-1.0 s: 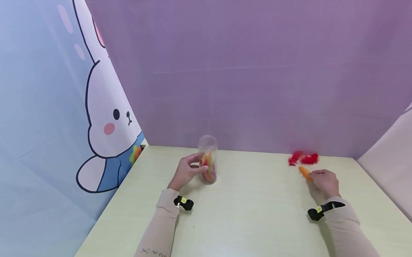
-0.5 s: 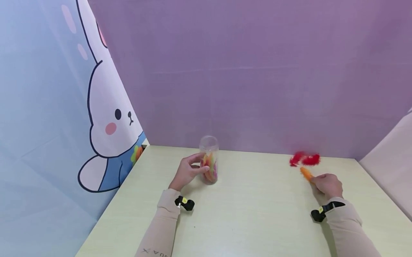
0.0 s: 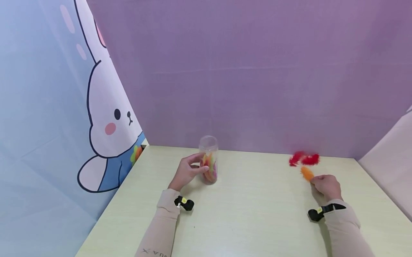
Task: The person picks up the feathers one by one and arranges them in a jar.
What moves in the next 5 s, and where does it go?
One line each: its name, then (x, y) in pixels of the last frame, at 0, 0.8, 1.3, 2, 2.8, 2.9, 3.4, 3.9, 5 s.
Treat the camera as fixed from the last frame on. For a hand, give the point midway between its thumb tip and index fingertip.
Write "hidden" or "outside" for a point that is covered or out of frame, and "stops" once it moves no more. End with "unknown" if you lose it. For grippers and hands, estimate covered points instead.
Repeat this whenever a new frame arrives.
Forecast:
orange feather: (307, 173) (300, 170) (294, 163) (287, 162) (276, 156) (275, 155) (266, 149) (250, 139) (220, 133)
right hand: (313, 182) (306, 173) (301, 164) (294, 160) (283, 154) (282, 153) (273, 146) (255, 134) (222, 128)

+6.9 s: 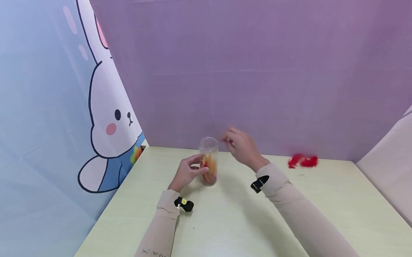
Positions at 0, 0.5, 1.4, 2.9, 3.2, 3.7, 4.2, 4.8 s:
red feather: (295, 160) (295, 160) (295, 160) (293, 157) (291, 158) (286, 159) (290, 155) (279, 156)
right hand: (223, 142) (244, 153) (282, 164) (289, 168) (291, 169) (293, 171) (292, 164) (287, 159)

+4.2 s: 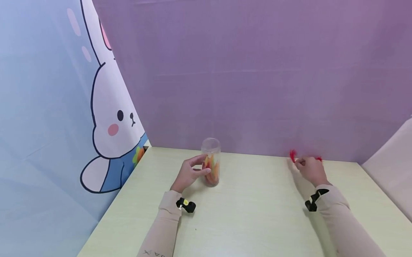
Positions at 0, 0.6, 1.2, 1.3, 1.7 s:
red feather: (293, 156) (282, 157) (266, 149) (264, 147) (258, 143)
right hand: (295, 165) (290, 160) (280, 148) (279, 146) (273, 142)

